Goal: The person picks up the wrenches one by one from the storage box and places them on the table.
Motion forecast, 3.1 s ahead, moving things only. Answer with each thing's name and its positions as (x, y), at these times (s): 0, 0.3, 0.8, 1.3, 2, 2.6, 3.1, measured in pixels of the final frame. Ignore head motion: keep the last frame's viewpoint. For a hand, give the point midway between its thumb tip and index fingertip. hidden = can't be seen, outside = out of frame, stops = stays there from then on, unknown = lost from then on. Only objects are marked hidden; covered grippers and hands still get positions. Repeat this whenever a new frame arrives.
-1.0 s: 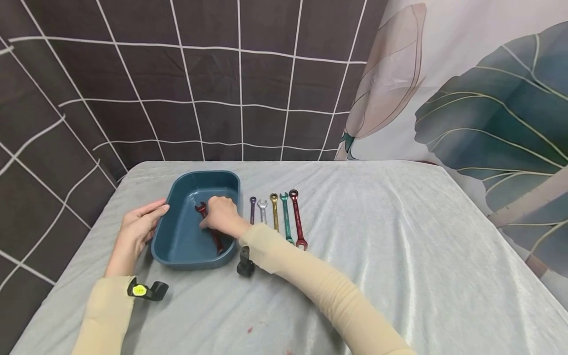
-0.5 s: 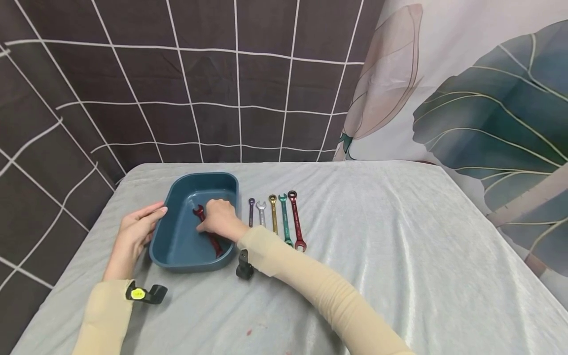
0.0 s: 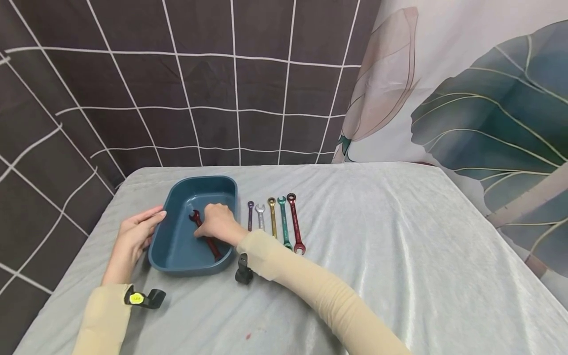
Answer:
large red combination wrench: (206, 236) (205, 237) (205, 236) (203, 236) (195, 230) (192, 227) (191, 223)
right hand: (203, 233) (202, 235) (202, 235) (202, 232) (187, 225) (186, 221) (183, 217)

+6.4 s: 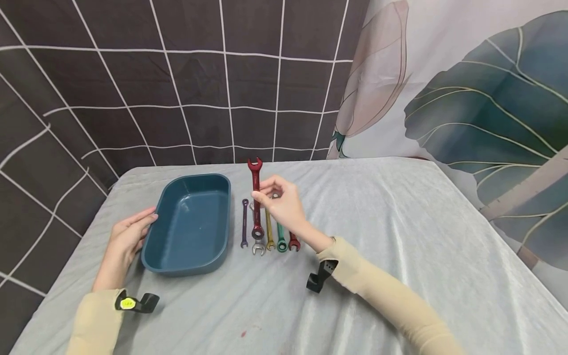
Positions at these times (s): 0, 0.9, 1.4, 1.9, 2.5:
large red combination wrench: (257, 199) (286, 206) (297, 208) (303, 212) hidden
right hand: (257, 192) (289, 195) (299, 196) (304, 201) unknown

